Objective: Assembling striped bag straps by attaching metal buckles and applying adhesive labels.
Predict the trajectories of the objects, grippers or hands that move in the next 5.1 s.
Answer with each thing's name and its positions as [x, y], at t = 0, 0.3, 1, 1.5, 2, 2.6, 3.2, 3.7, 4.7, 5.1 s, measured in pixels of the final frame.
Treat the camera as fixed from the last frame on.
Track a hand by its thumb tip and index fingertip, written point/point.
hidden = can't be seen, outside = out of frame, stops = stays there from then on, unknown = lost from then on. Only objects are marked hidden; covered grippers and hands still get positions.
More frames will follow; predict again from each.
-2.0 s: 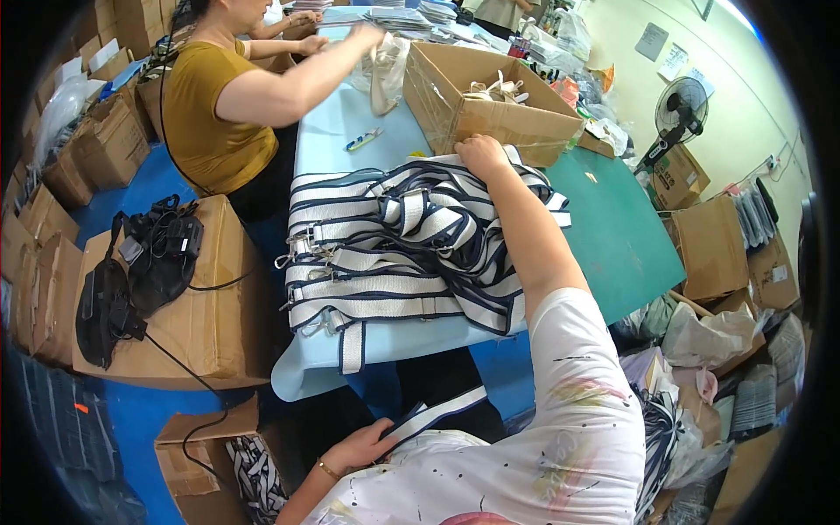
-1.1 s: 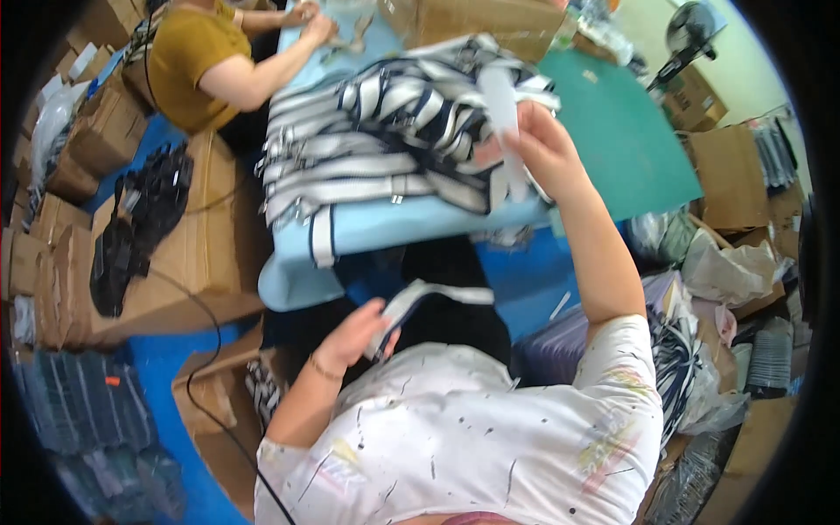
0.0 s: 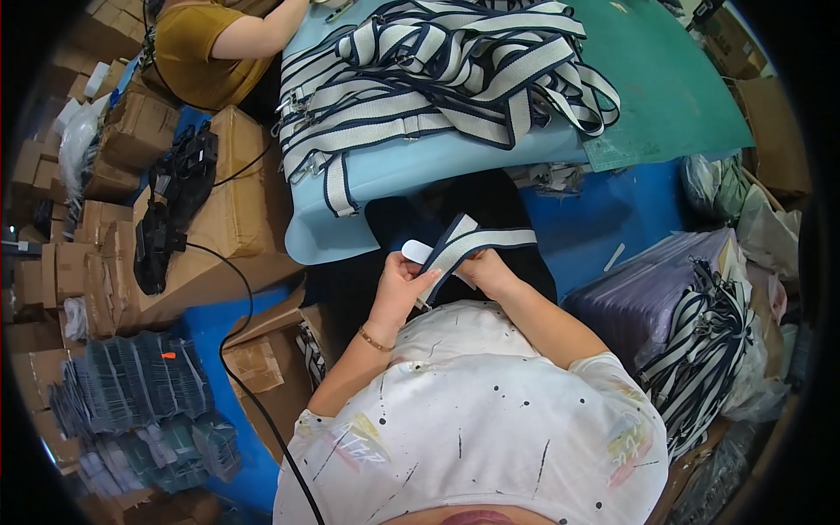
navy and white striped strap: [461, 241] [457, 244] [471, 239] [467, 236] [458, 232] [454, 239] [467, 240] [469, 244] [449, 293] [448, 286]
white paper strip: [425, 256] [421, 259] [438, 267] [437, 264] [434, 262] [426, 261] [432, 268] [430, 272] [442, 279] [437, 284]
left hand: [435, 269]/[419, 253] [432, 267]/[425, 256] [445, 281]/[436, 267] [432, 271]/[435, 267] [431, 271]/[436, 264] [425, 271]/[428, 253] [425, 278]/[431, 263] [419, 279]/[428, 264] [429, 284]/[430, 273] [428, 289]/[431, 274]
right hand: [447, 261]/[441, 253] [444, 272]/[441, 263] [437, 286]/[445, 265] [438, 281]/[449, 258] [440, 276]/[443, 262] [434, 272]/[440, 270] [432, 273]/[434, 277] [437, 276]/[435, 273] [438, 267]/[451, 249] [432, 271]/[442, 249]

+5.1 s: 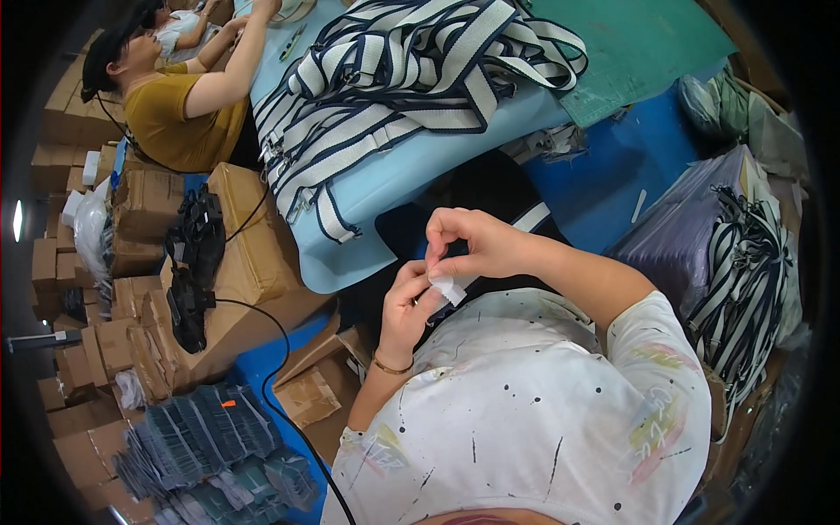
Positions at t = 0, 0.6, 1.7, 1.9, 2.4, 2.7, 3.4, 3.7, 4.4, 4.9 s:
navy and white striped strap: [459, 285] [453, 290] [455, 285] [482, 290] [457, 261] [455, 299] [449, 273] [491, 247] [453, 275] [441, 286]
white paper strip: [446, 286] [447, 276] [445, 269] [459, 299] [441, 258] [434, 291] [429, 265] [429, 269] [429, 279] [442, 261]
left hand: [440, 293]/[441, 277] [438, 287]/[435, 273] [441, 283]/[439, 269] [458, 291]/[456, 271] [451, 288]/[439, 270] [448, 286]/[438, 260] [433, 276]/[434, 267] [459, 298]/[461, 271] [467, 290]/[426, 236] [448, 281]/[431, 262]
right hand: [435, 276]/[440, 252] [430, 257]/[443, 236] [426, 247]/[439, 227] [423, 286]/[423, 263] [425, 230]/[443, 210] [410, 282]/[413, 260] [413, 241]/[429, 224] [405, 294]/[409, 284] [451, 285]/[430, 268] [442, 270]/[434, 249]

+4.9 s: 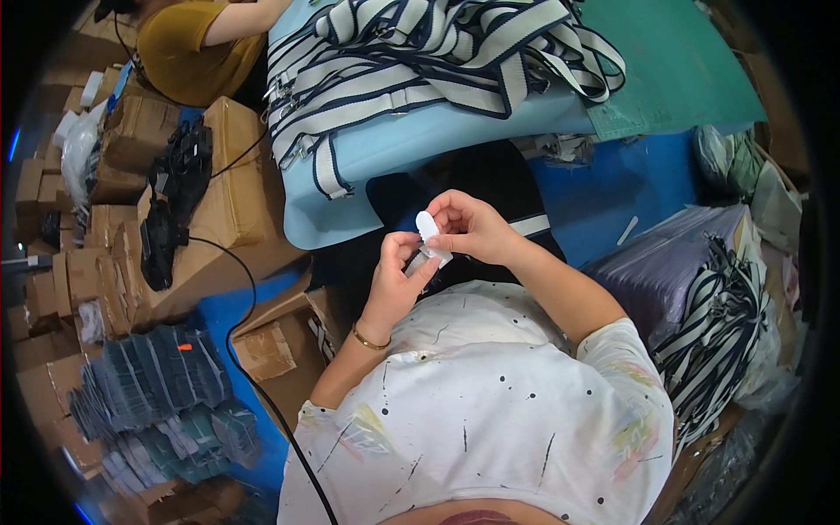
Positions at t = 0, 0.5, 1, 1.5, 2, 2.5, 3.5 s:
navy and white striped strap: [425, 262] [425, 268] [455, 251] [441, 267] [449, 275] [458, 279] [416, 243]
white paper strip: [432, 238] [440, 245] [437, 235] [435, 249] [435, 275] [439, 270] [429, 232]
left hand: [434, 259]/[420, 237] [436, 270]/[430, 249] [423, 264]/[425, 246] [428, 270]/[415, 257] [438, 286]/[438, 269] [451, 290]/[442, 261] [401, 248]/[381, 232]
right hand: [430, 247]/[426, 224] [437, 239]/[436, 232] [433, 223]/[433, 217] [426, 235]/[430, 233] [426, 266]/[427, 257] [432, 272]/[427, 254] [432, 236]/[440, 223]

